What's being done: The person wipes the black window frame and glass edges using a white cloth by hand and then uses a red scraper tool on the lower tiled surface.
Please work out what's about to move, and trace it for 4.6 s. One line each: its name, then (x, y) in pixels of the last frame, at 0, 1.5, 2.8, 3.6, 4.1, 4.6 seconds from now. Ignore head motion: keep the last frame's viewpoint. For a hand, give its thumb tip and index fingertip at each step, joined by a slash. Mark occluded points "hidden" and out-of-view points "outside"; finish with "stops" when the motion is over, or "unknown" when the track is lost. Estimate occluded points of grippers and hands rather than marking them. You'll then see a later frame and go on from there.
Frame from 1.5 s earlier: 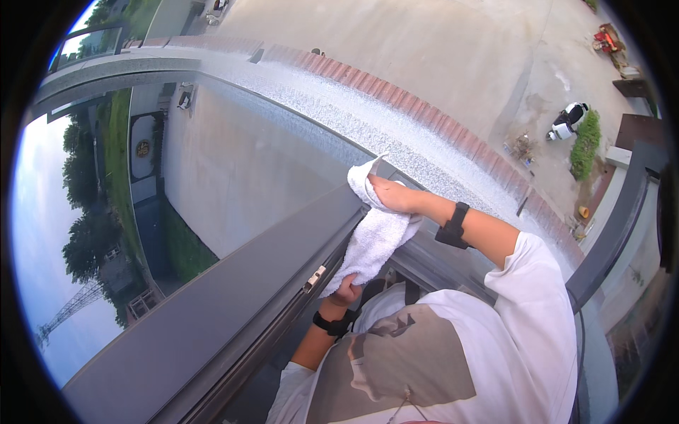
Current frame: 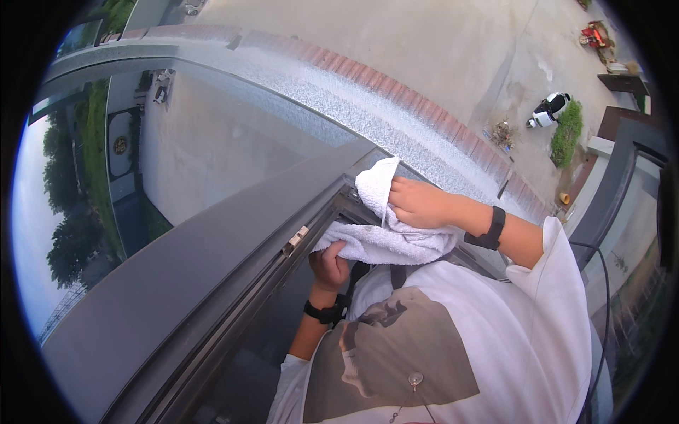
white cloth: (382, 231) (379, 231) (314, 249) outside (310, 293) (336, 321)
left hand: (340, 250)/(340, 242) (348, 255)/(348, 247) (330, 260)/(324, 241) (287, 310)/(282, 306) (319, 298)/(308, 295) (324, 292)/(319, 289)
right hand: (394, 209)/(380, 194) (407, 212)/(395, 204) (312, 273)/(315, 264) unknown

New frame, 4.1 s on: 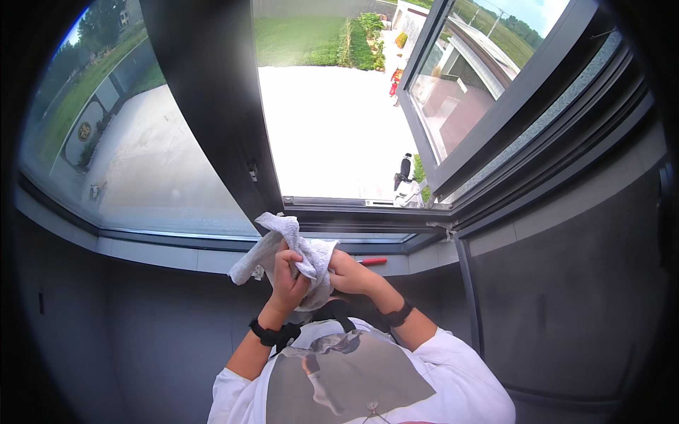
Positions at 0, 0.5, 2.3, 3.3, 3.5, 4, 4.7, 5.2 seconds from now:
white cloth: (297, 258) (330, 264) (264, 236) (274, 218) (281, 228) (287, 205) (314, 113) (304, 102)
black-framed window sash with handle: (477, 79) (477, 79) (433, 80) (433, 24) (447, 25) (449, 8) stops
left hand: (307, 267)/(297, 260) (306, 242)/(301, 226) (262, 232)/(267, 227) (267, 188)/(260, 181) (275, 204)/(268, 194) (276, 198)/(265, 178) (221, 186)/(221, 179) (249, 181)/(246, 171)
right hand: (322, 265)/(308, 245) (408, 174)/(399, 167) outside outside outside (299, 87)/(316, 20) (393, 72)/(392, 53) (280, 44)/(279, 30)

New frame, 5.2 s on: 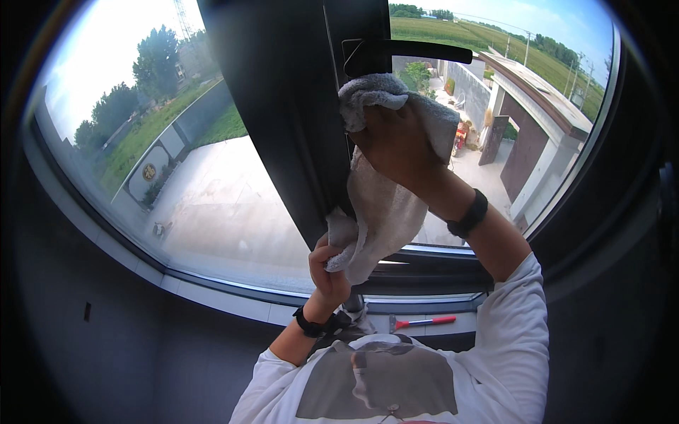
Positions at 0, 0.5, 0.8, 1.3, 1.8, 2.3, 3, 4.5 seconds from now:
white cloth: (384, 191) (392, 198) (388, 215) (388, 273) (381, 262) (371, 254) (368, 282) (366, 289)
black-framed window sash with handle: (483, 106) (483, 111) (484, 134) (487, 119) (476, 131) stops
left hand: (340, 258)/(337, 249) (348, 254)/(350, 247) (342, 267)/(346, 262) (362, 294)/(363, 282) (340, 291)/(343, 283) (313, 285)/(317, 291) (334, 294)/(334, 294) (329, 301)/(331, 305)
right hand: (356, 136)/(353, 122) (355, 132)/(357, 123) (368, 142)/(371, 142) (378, 193)/(378, 192) (437, 207)/(432, 206) (398, 181)/(387, 167) (396, 225)/(383, 219) (397, 243)/(390, 235)

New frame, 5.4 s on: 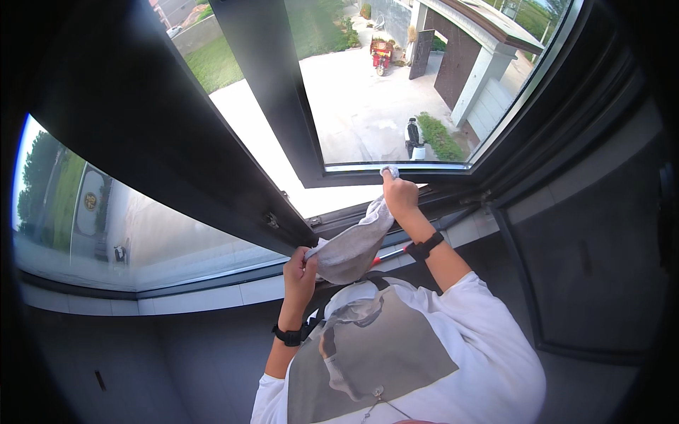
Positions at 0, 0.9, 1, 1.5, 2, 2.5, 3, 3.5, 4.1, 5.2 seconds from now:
white cloth: (352, 248) (412, 225) (414, 223) (378, 231) (346, 225) (473, 227) (421, 270) (403, 233) (416, 253) (584, 46)
black-framed window sash with handle: (408, 64) (408, 64) (408, 64) (408, 64) (408, 64) (408, 64) (408, 64) (408, 64) (408, 64) (448, 5)
left hand: (314, 254)/(314, 257) (370, 241)/(366, 241) (370, 240)/(366, 239) (327, 246)/(330, 246) (283, 254)/(284, 250) (430, 273)/(438, 239) (412, 263)/(428, 234) (389, 244)/(390, 202) (393, 232)/(394, 204) outside
right hand: (388, 181)/(387, 174) (471, 180)/(469, 170) (473, 179)/(471, 168) (431, 185)/(435, 172) (401, 195)/(410, 174) (502, 193)/(502, 159) (454, 221)/(449, 213) (422, 251)/(407, 243) (486, 250)/(468, 236) unknown

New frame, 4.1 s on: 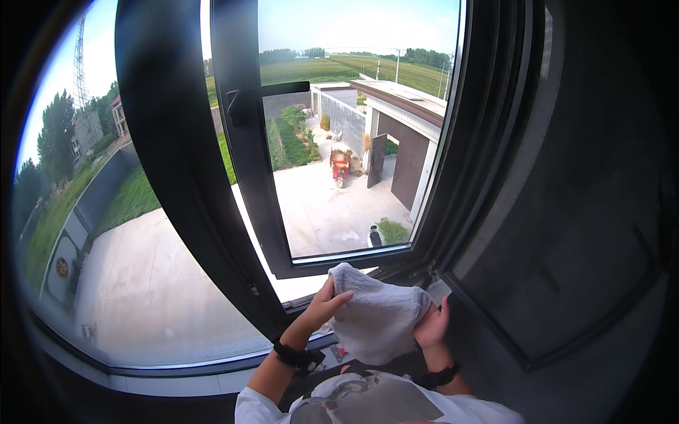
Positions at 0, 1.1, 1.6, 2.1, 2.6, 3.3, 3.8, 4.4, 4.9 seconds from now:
white cloth: (377, 313) (481, 105) (431, 240) (453, 66) (328, 72) (414, 16) (315, 32) (338, 28) (367, 62)
black-framed window sash with handle: (350, 111) (366, 119) (363, 120) (362, 98) (363, 107) (357, 103) (355, 104) (350, 103) (361, 113)
left hand: (353, 294)/(352, 275) (301, 86)/(291, 95) (309, 101)/(297, 119) (309, 93)/(300, 114) (297, 105)/(287, 126) stops
right hand: (440, 298)/(421, 292) (477, 32)/(475, 23) (429, 213)/(433, 205) outside outside outside outside outside outside

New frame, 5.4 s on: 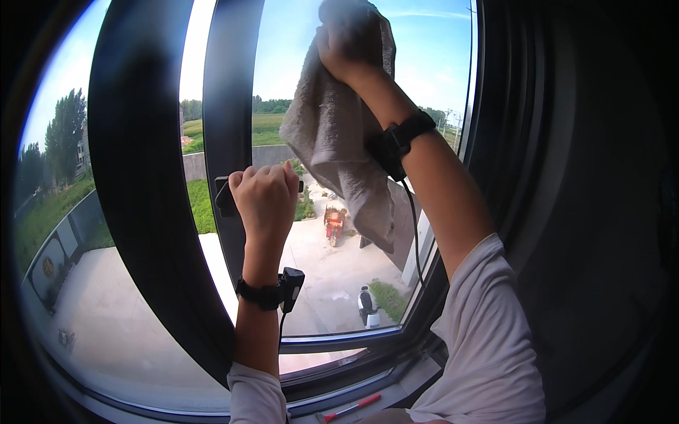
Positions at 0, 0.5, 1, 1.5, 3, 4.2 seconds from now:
white cloth: (334, 127) (334, 157) (391, 163) (312, 202) (310, 322) (316, 318)
black-framed window sash with handle: (355, 175) (355, 169) (354, 170) (351, 170) (353, 186) (354, 202)
left hand: (287, 168)/(282, 186) (281, 165)/(273, 187) (290, 164)/(280, 179) (258, 173)/(263, 165) (258, 272)/(231, 250) (343, 357)/(342, 345)
right hand: (322, 28)/(329, 11) (343, 65)/(345, 56) (387, 75)/(396, 64) (269, 141)/(256, 136) (291, 299)/(279, 292) (292, 285)/(278, 276)

